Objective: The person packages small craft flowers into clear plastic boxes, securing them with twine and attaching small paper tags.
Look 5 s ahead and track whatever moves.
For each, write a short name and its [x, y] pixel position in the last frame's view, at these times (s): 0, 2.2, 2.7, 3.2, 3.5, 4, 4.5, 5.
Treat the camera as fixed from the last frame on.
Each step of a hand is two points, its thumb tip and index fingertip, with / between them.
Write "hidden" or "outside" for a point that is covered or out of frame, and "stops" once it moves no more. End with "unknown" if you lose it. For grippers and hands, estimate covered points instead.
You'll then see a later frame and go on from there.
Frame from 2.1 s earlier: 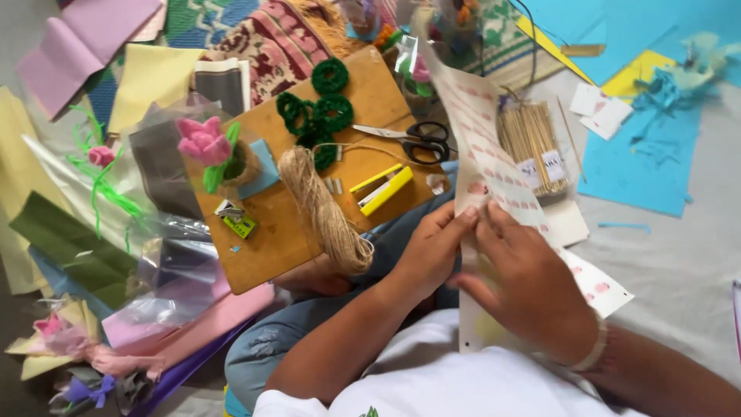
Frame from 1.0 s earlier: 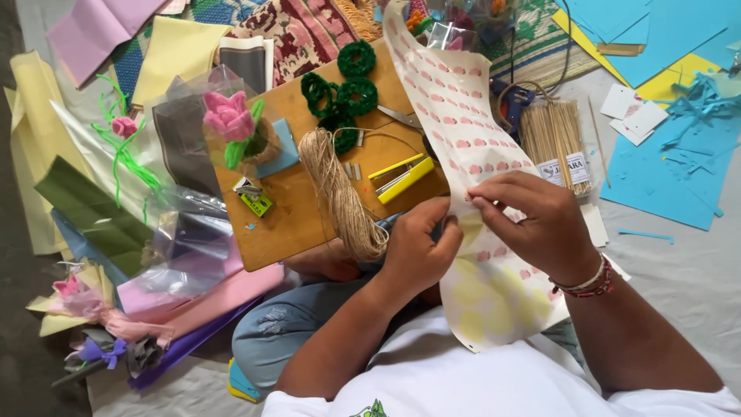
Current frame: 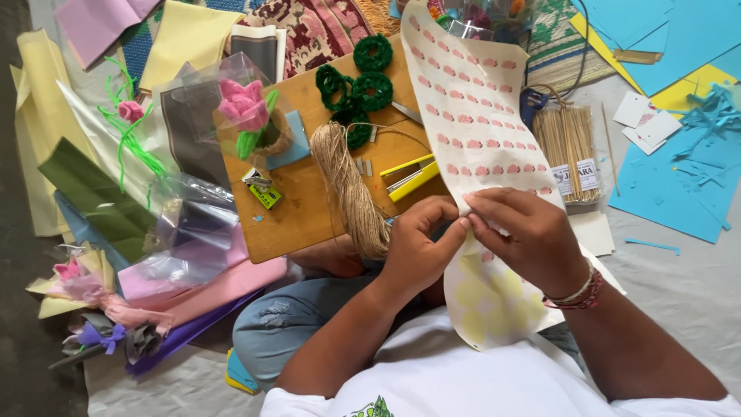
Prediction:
sticker sheet with pink labels: [489, 171] hidden [436, 379] stops
round sticker label: hidden hidden hidden [641, 180] [595, 192] [495, 222] [401, 233] [361, 176]
pink potted tulip in clear box: [254, 118] [254, 118] [254, 118] [241, 132] [256, 129] [239, 168] [286, 214] [291, 231]
left hand: [465, 222]/[462, 227] [372, 250]/[374, 252] [318, 244]/[323, 250] [281, 163]/[197, 110] [286, 155]/[225, 106] [241, 178]/[227, 140] [250, 204]/[287, 180] [263, 205]/[312, 183]

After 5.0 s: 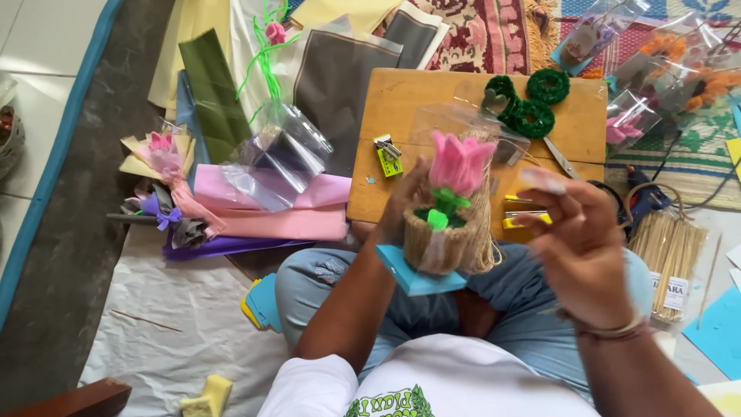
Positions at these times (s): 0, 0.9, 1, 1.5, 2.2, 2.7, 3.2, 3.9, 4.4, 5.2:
round sticker label: [543, 181] [648, 140] [589, 166] [573, 176] [541, 214] [506, 247] [517, 252] [474, 220] [471, 216] [467, 215]
pink potted tulip in clear box: [449, 197] [460, 193] [474, 189] [448, 164] [460, 173] [454, 179] [452, 185] [460, 195] [463, 202] [458, 204]
left hand: [419, 161]/[468, 164] [445, 263]/[423, 165] [444, 249]/[425, 152] [437, 222]/[394, 147] [446, 220]/[417, 146] [437, 223]/[412, 152] [437, 229]/[412, 158] [444, 221]/[426, 165] [444, 225]/[433, 168] [446, 219]/[430, 171]
right hand: [531, 248]/[566, 188] [567, 221]/[662, 165] [575, 219]/[614, 176] [595, 207]/[589, 181] [556, 223]/[564, 215] [511, 265]/[500, 230] [530, 257]/[533, 263] [499, 210]/[478, 164] [493, 211]/[466, 170] [488, 207]/[462, 168]

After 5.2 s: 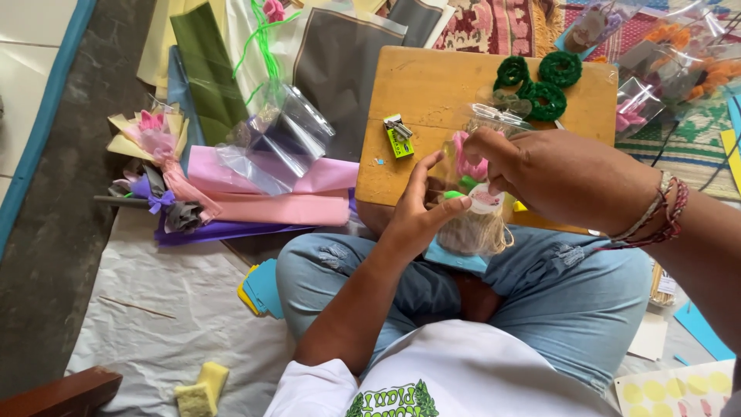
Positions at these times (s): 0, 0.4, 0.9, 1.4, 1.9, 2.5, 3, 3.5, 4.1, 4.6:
round sticker label: [485, 199] [486, 199] [493, 204] [483, 205] [482, 201] [474, 196] [460, 183] [458, 173] [465, 174] [481, 194]
pink potted tulip in clear box: [472, 189] [469, 188] [468, 188] [468, 193] [469, 191] [468, 186] [456, 172] [453, 166] [459, 165] [477, 179]
left hand: [462, 203]/[442, 156] [460, 202]/[441, 156] [454, 199]/[439, 156] [456, 200]/[443, 156] [454, 198]/[441, 155] [456, 198]/[436, 153] [449, 192]/[419, 149] [438, 183]/[415, 143] [437, 175]/[421, 142] [461, 194]/[443, 148]
right hand: [507, 191]/[482, 151] [509, 195]/[484, 158] [513, 201]/[505, 170] [508, 193]/[472, 169] [519, 195]/[457, 142] [494, 192]/[459, 156] [466, 178]/[450, 136] [447, 185]/[473, 94] [445, 185]/[507, 79] [490, 157]/[582, 45]

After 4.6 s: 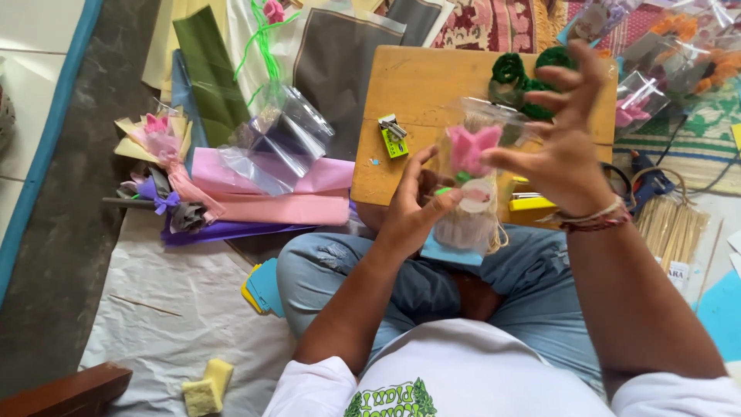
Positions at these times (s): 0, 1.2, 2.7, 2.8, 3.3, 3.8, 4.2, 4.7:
round sticker label: [476, 197] [458, 76] stops
pink potted tulip in clear box: [471, 182] [440, 53] stops
length of jute twine: hidden [537, 136] [553, 116] [550, 120] [568, 161] [564, 168] [566, 160] [571, 139]
left hand: [454, 197]/[438, 151] [439, 116]/[378, 61] [543, 168]/[560, 179] [539, 174]/[558, 186] [525, 213]/[534, 231] [514, 218]/[510, 241] [508, 224]/[502, 246] [547, 187]/[556, 148]
right hand: [483, 160]/[571, 48] [548, 142]/[556, 141] [577, 148]/[579, 138] [576, 148]/[581, 137] [620, 129]/[610, 126] [627, 121]/[622, 123] [616, 134]/[616, 125] [611, 130]/[608, 122]

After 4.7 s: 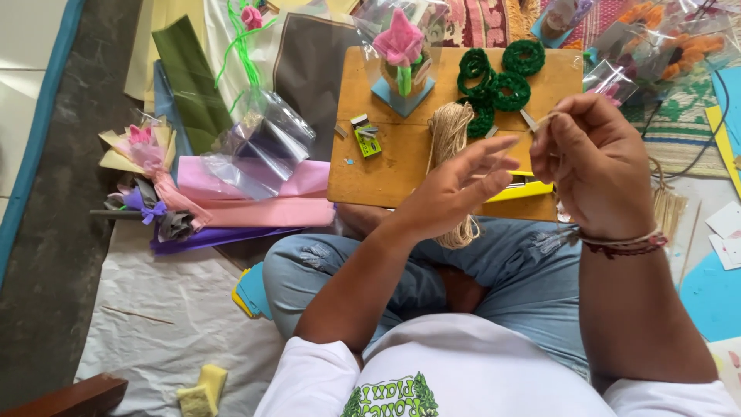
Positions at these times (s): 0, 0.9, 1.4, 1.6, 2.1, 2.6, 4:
length of jute twine: [527, 132] [523, 149] [517, 155] [513, 153] [513, 158] [334, 105] [354, 163]
black-handled scissors: [531, 123] [531, 123] [531, 123] [531, 123] [531, 123] [551, 152] [421, 212]
left hand: [504, 181]/[516, 141] [500, 177]/[498, 201] [483, 185]/[493, 201] [477, 180]/[493, 193] [483, 192]/[492, 205] [372, 139]/[387, 141] [378, 178]/[397, 179]
right hand: [563, 121]/[560, 113] [561, 113]/[557, 109] [557, 127]/[556, 124] [555, 126]/[551, 123] [553, 129]/[552, 126] [559, 171]/[575, 157] [465, 218]/[417, 241]

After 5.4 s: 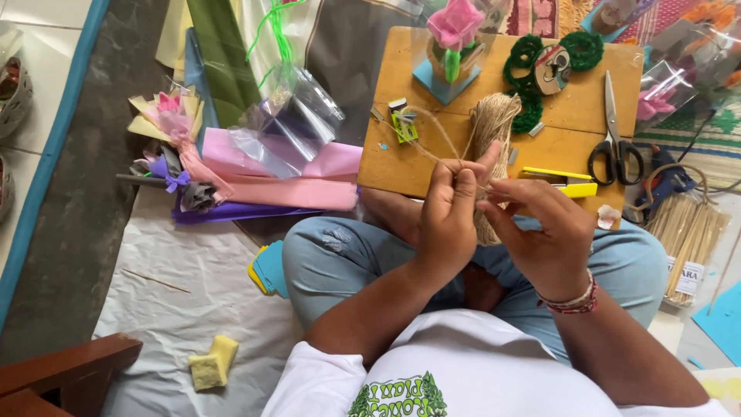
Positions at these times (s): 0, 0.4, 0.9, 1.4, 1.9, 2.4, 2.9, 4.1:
length of jute twine: [434, 145] [431, 159] [428, 166] [427, 175] [427, 181] [424, 182] [455, 205] [502, 224]
left hand: [469, 176]/[478, 178] [465, 176]/[480, 184] [465, 183]/[472, 187] [468, 192]/[474, 195] [459, 190]/[475, 201] [446, 190]/[460, 199] [458, 215]/[421, 170] [502, 228]/[498, 230]
right hand: [484, 211]/[495, 184] [494, 206]/[516, 172] [507, 210]/[513, 174] [498, 211]/[500, 186] [492, 205]/[495, 193] [493, 211]/[489, 199] [513, 229]/[496, 221] [522, 235]/[519, 213]

